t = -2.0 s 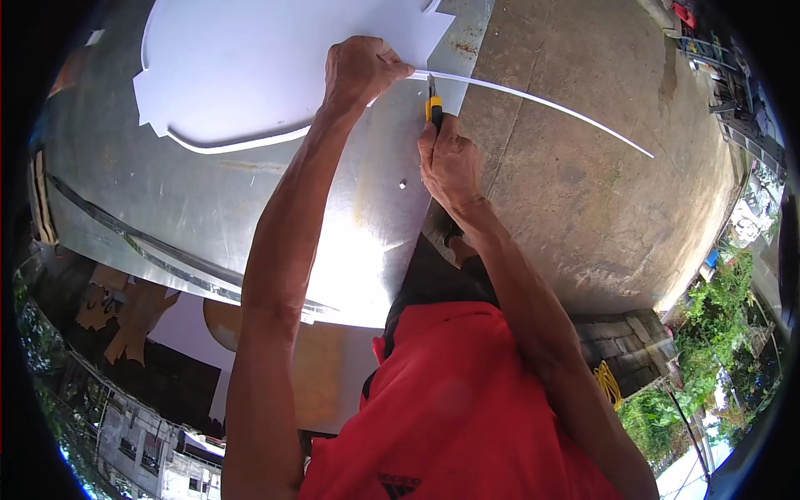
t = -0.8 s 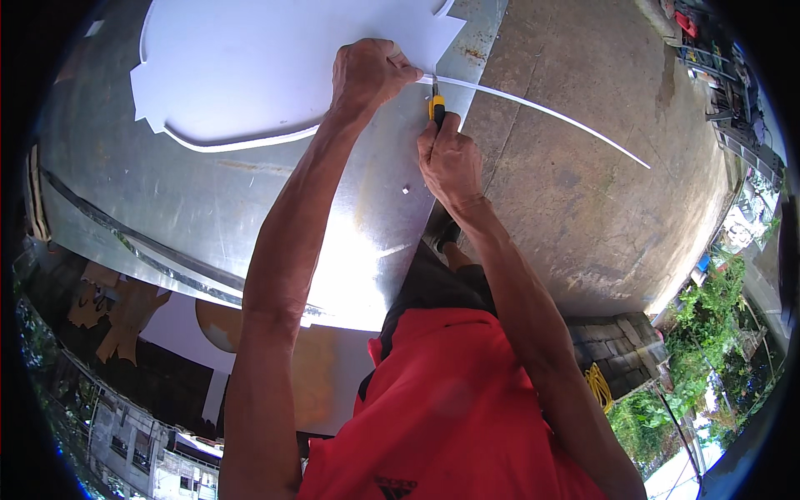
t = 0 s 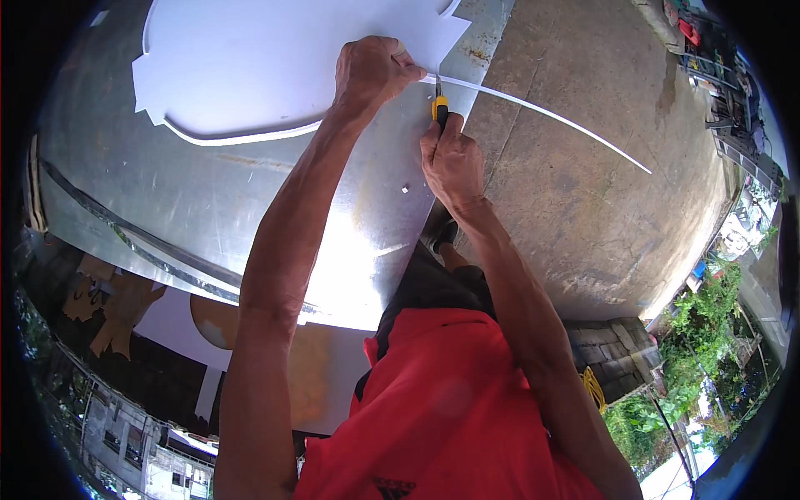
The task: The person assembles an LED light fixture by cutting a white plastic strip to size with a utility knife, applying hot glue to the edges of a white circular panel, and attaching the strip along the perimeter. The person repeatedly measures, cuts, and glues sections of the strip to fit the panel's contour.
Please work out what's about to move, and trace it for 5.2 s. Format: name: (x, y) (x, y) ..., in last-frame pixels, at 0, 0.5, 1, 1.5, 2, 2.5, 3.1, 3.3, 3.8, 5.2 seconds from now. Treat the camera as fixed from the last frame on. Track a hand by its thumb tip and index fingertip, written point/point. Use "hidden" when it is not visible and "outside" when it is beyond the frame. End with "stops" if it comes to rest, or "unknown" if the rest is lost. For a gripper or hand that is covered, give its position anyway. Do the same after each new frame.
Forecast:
yellow and black utility knife: (440, 110) (438, 108) (438, 106) (444, 114) (516, 136) (512, 33) (508, 6) outside outside outside
long white plastic strip: (546, 112) (544, 112) (539, 111) (522, 127) (522, 127) (522, 127) (522, 127) (522, 127) hidden hidden
short white plastic strip piece: hidden hidden hidden (430, 80) (429, 75) (414, 77) (414, 78) (418, 77) (421, 77) (413, 77)
left hand: (421, 75)/(406, 70) (422, 74)/(407, 69) (422, 75)/(407, 69) (421, 75)/(407, 69) (422, 73)/(408, 64) (407, 75)/(390, 63) (409, 75)/(392, 62) (410, 74)/(393, 59) (413, 72)/(393, 57) (413, 81)/(354, 107)
right hand: (431, 125)/(446, 127) (427, 125)/(444, 131) (431, 126)/(450, 131) (435, 130)/(452, 136) (505, 128)/(510, 133) (502, 47)/(500, 33) (494, 15)/outside (504, 9)/outside outside (413, 66)/(403, 73)

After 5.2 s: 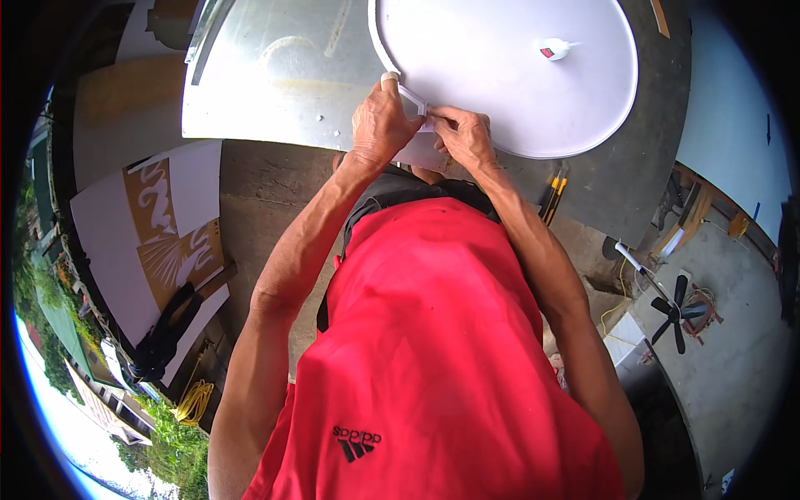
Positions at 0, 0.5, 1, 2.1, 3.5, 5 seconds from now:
left hand: (421, 118)/(396, 73) (419, 115)/(416, 112) (419, 117)/(419, 112) (425, 128)/(422, 121) stops

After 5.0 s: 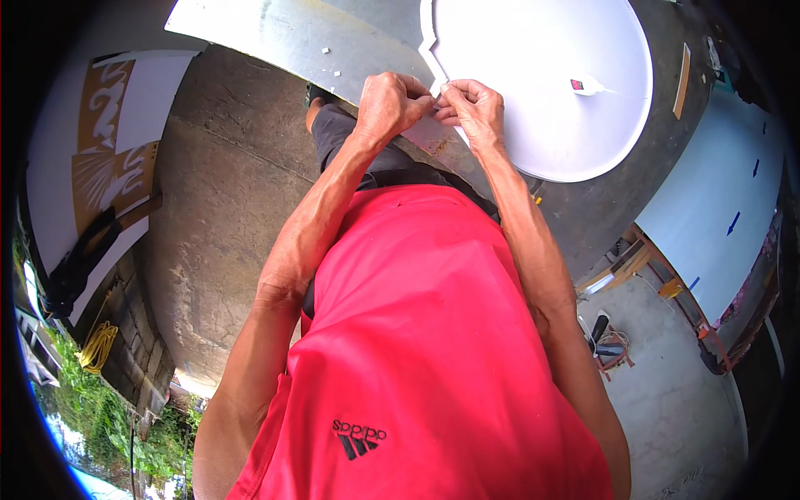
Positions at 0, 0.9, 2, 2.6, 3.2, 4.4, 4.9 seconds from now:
short white plastic strip piece: (436, 96) (434, 100) (431, 101) (427, 101) (432, 96) (436, 93) (411, 86)
left hand: (427, 99)/(424, 93) (425, 99)/(421, 94) (422, 101)/(422, 95) (419, 101)/(418, 95) (425, 97)/(421, 92) (436, 98)/(429, 88) (404, 93)/(401, 82)
right hand: (443, 87)/(441, 88) (443, 85)/(442, 88) (440, 85)/(440, 89) (439, 84)/(437, 87) (438, 83)/(438, 85) (440, 83)/(440, 85) (524, 181)/(545, 180)

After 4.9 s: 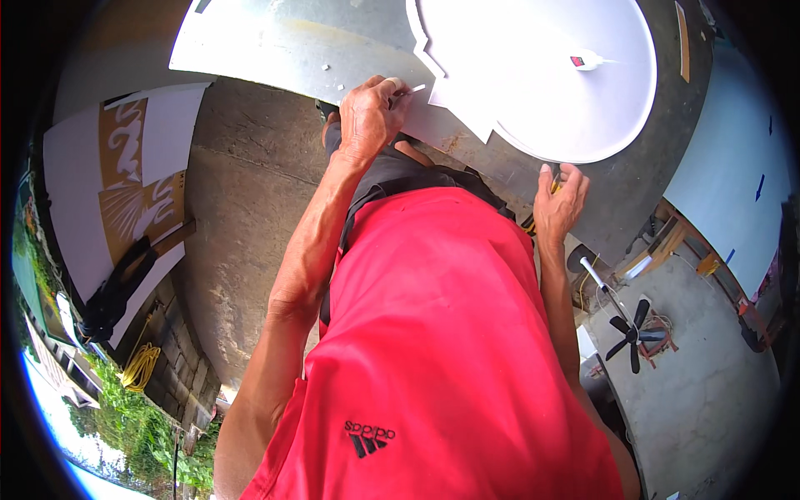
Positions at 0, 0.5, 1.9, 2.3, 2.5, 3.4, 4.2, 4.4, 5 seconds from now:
yellow and black utility knife: (555, 190) (554, 209) (434, 117) (433, 116) (432, 116) (432, 115) (429, 115) (430, 114) (493, 128)
short white plastic strip piece: (416, 89) (398, 83) stops
left hand: (410, 96)/(406, 86) (386, 84)/(392, 78) (384, 84)/(393, 77) (383, 84)/(393, 77) (386, 85)/(393, 78) (384, 84)/(393, 77) (384, 85)/(393, 78) (383, 85)/(391, 78) (388, 89)/(389, 80)
right hand: (544, 169)/(565, 165) (545, 205)/(558, 202) (437, 132)/(445, 115) (437, 132)/(444, 114) (435, 133)/(447, 118) (434, 132)/(445, 119) (432, 130)/(447, 124) (432, 131)/(448, 125) (495, 140)/(499, 115)

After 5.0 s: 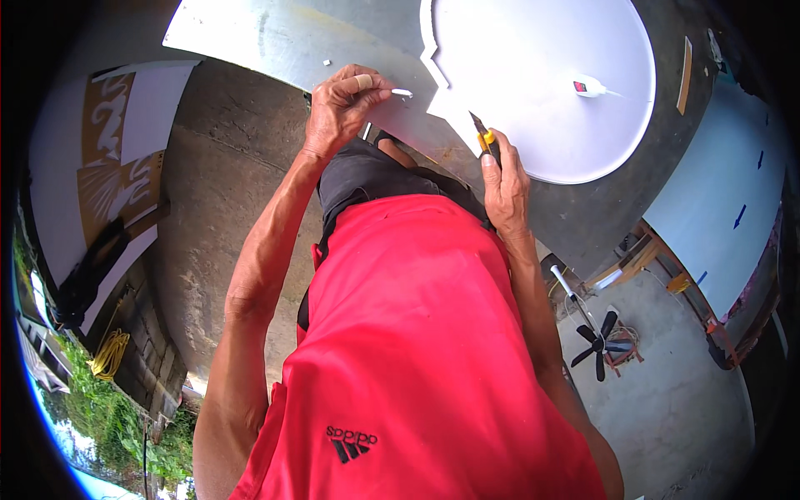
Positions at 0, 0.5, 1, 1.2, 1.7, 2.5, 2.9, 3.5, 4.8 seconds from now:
yellow and black utility knife: (489, 145) (564, 206) stops
short white plastic strip piece: (401, 92) (442, 92) hidden hidden hidden (441, 100) (441, 98) stops
left hand: (387, 93)/(389, 84) (434, 102)/(435, 91) (440, 103)/(433, 94) (442, 102)/(434, 94) (437, 99)/(436, 89) (432, 101)/(438, 92) (433, 102)/(435, 88) (425, 105)/(435, 91) (413, 108)/(411, 104)
right hand: (488, 155)/(495, 131) (562, 210)/(573, 203) (510, 143)/(506, 134) (462, 102)/(459, 94) (450, 94)/(451, 87) (448, 95)/(452, 87) stops

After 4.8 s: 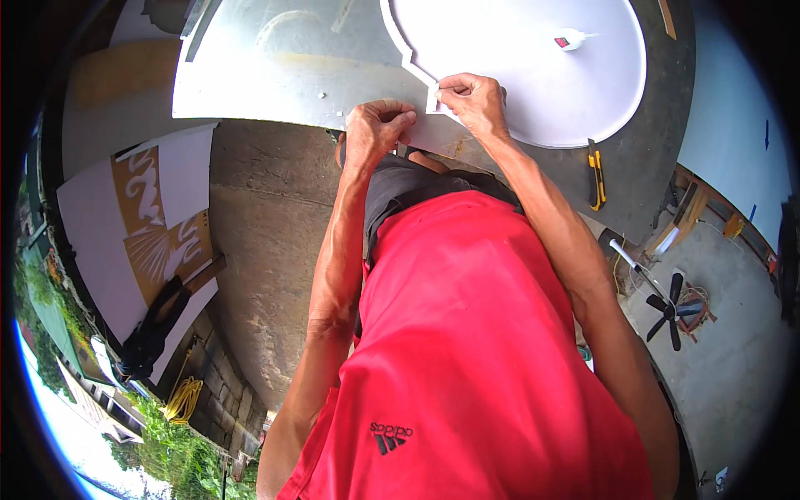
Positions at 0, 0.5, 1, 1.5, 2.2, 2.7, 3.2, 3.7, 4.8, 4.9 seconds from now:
short white plastic strip piece: (432, 97) (431, 97) (433, 94) (434, 92) (434, 94) (432, 93) (432, 92) (434, 104) (382, 95) (383, 96)
left hand: (413, 115)/(411, 112) (416, 107)/(415, 101) (430, 101)/(426, 98) (431, 100)/(425, 100) (430, 99)/(424, 98) (430, 100)/(423, 98) (429, 99)/(423, 98) (429, 99)/(423, 98) (373, 105)/(372, 98) (376, 105)/(373, 98)
right hand: (438, 93)/(441, 85) (437, 93)/(439, 86) (437, 93)/(440, 85) (437, 93)/(440, 85) (436, 92)/(439, 87) (436, 92)/(437, 86) (438, 88)/(437, 83) (438, 107)/(443, 98) (573, 169)/(597, 154) (579, 173)/(600, 156)

